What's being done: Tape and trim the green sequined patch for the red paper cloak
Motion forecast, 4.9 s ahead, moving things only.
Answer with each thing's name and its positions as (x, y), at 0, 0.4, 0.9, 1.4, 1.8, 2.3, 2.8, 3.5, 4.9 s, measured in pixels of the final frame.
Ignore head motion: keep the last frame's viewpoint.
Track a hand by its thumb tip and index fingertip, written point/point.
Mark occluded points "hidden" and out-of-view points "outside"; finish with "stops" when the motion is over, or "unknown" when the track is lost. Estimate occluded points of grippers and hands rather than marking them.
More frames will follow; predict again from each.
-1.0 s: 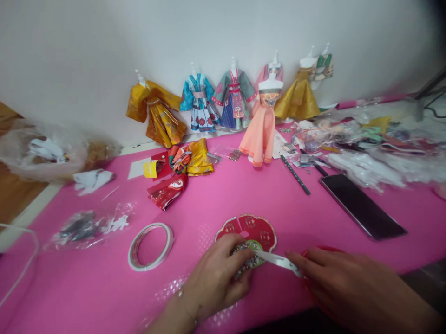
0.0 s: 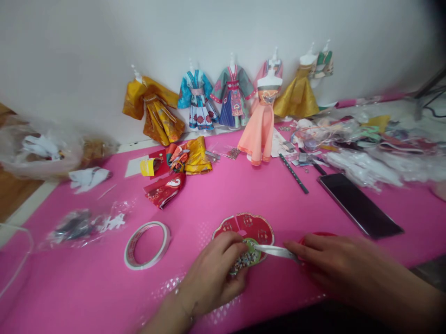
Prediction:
red-handled scissors: (302, 258) (299, 261) (299, 261) (300, 261) (300, 265) (297, 265) (296, 264) (296, 265) (311, 261)

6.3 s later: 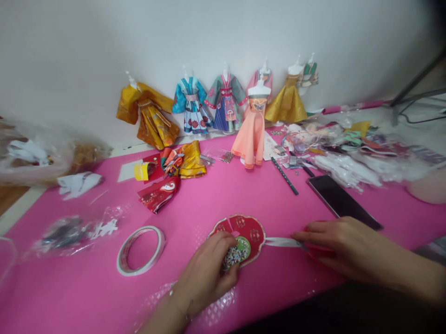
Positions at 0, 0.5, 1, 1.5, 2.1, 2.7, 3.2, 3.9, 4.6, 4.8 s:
red-handled scissors: (305, 245) (281, 208) (266, 194) (270, 192) stops
green sequined oval patch: (236, 252) (215, 230) (201, 220) (208, 200) (204, 194) stops
red scalloped paper cloak: (243, 234) (243, 234) (243, 234) (243, 234) (230, 240) (223, 219) (232, 218) (228, 236) (234, 240) (234, 242)
left hand: (229, 264)/(240, 247) (214, 237)/(215, 224) (199, 226)/(198, 209) (213, 203)/(209, 194) (229, 217)/(230, 195) (234, 200)/(227, 205) (227, 204)/(225, 204) (222, 222)/(221, 230) (225, 226)/(221, 236) (226, 227)/(221, 237)
right hand: (314, 251)/(291, 247) (277, 210)/(281, 207) (265, 195)/(267, 189) (251, 216)/(257, 216) (235, 215)/(240, 213) (248, 178)/(233, 201) (234, 215)/(240, 213) (231, 222)/(236, 227) (228, 221)/(237, 229) (226, 225)/(235, 230)

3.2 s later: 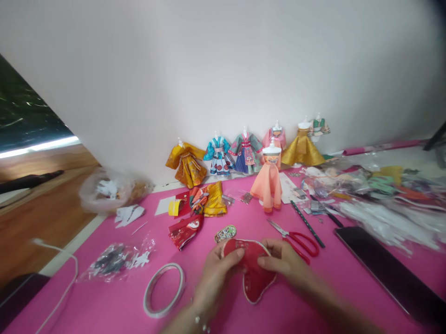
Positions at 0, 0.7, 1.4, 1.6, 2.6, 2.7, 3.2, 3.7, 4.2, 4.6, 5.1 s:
red scalloped paper cloak: (252, 265) (249, 288) (255, 294) (255, 297) (259, 305) (259, 305) (263, 300) (266, 303) (266, 297) (265, 298) (255, 290)
left hand: (248, 250)/(246, 249) (242, 269)/(242, 278) (245, 274)/(241, 285) (246, 275)/(241, 287) (251, 281)/(246, 290) (251, 283)/(246, 291) (235, 258)/(239, 261) (223, 230)/(222, 232) (235, 233)/(234, 232) (255, 272)/(248, 278) (246, 268)/(242, 277)
right hand: (254, 263)/(260, 261) (251, 270)/(257, 277) (248, 269)/(257, 280) (246, 272)/(255, 280) (246, 286)/(255, 284) (247, 288)/(255, 285) (248, 278)/(260, 281) (247, 276)/(255, 281) (250, 273)/(258, 274) (247, 277)/(256, 275) (250, 267)/(258, 275)

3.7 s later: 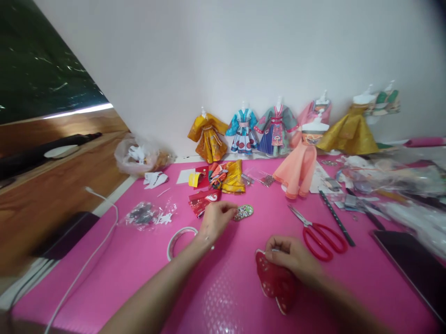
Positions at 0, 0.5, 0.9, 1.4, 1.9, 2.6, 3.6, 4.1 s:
red scalloped paper cloak: (276, 279) (279, 275) (278, 276) (267, 265) (267, 268) (266, 266) (271, 275) (272, 276)
left hand: (239, 206)/(238, 209) (252, 212)/(251, 210) (272, 252)/(262, 255) (262, 246)/(255, 252) (263, 249)/(254, 257) (259, 245)/(252, 254) (268, 253)/(259, 261) (271, 255)/(261, 262)
right hand: (261, 253)/(267, 258) (267, 252)/(273, 253) (263, 254)/(270, 254) (266, 246)/(272, 254) (265, 244)/(269, 258) (266, 243)/(268, 255) (263, 257)/(271, 258) (264, 260)/(271, 261)

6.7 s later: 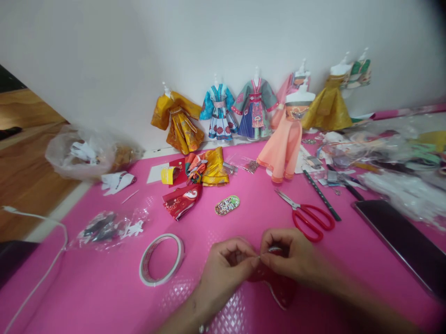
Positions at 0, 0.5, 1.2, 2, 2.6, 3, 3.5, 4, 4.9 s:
red scalloped paper cloak: (272, 278) (273, 278) (273, 280) (276, 282) (276, 285) (276, 286) (276, 286) (276, 286) (262, 260)
left hand: (270, 260)/(256, 265) (265, 261)/(254, 265) (264, 260)/(252, 268) (270, 266)/(259, 271) (267, 270)/(262, 272) (268, 272)/(261, 275) (268, 271)/(261, 274) (269, 270)/(260, 276) (263, 258)/(256, 264)
right hand: (258, 262)/(268, 261) (255, 264)/(264, 260) (260, 263)/(268, 262) (261, 266)/(270, 265) (258, 272)/(269, 270) (257, 273)/(269, 271) (260, 271)/(270, 269) (257, 274)/(269, 271) (265, 251)/(261, 259)

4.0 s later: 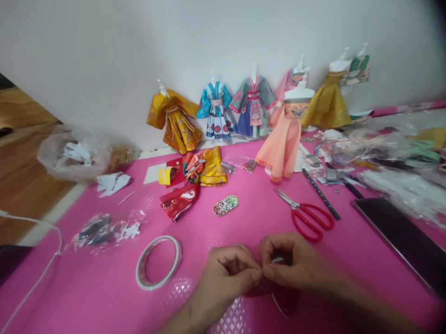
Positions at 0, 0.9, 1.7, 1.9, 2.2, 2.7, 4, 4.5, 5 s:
red scalloped paper cloak: (276, 289) (262, 262) (262, 263) (262, 263) (262, 263) (266, 265) (265, 258) (271, 263) (270, 266)
left hand: (268, 273)/(260, 279) (262, 260)/(255, 267) (255, 259)/(259, 266) (256, 261)/(259, 268) (263, 261)/(259, 267) (254, 258)/(249, 262) (239, 247)/(243, 236) (256, 245)/(255, 243) (254, 246)/(253, 255)
right hand: (256, 277)/(269, 273) (264, 253)/(261, 262) (263, 254)/(263, 265) (264, 253)/(267, 266) (268, 253)/(269, 264) (273, 249)/(277, 261) (271, 235)/(262, 216) (263, 239)/(267, 248) (260, 247)/(262, 255)

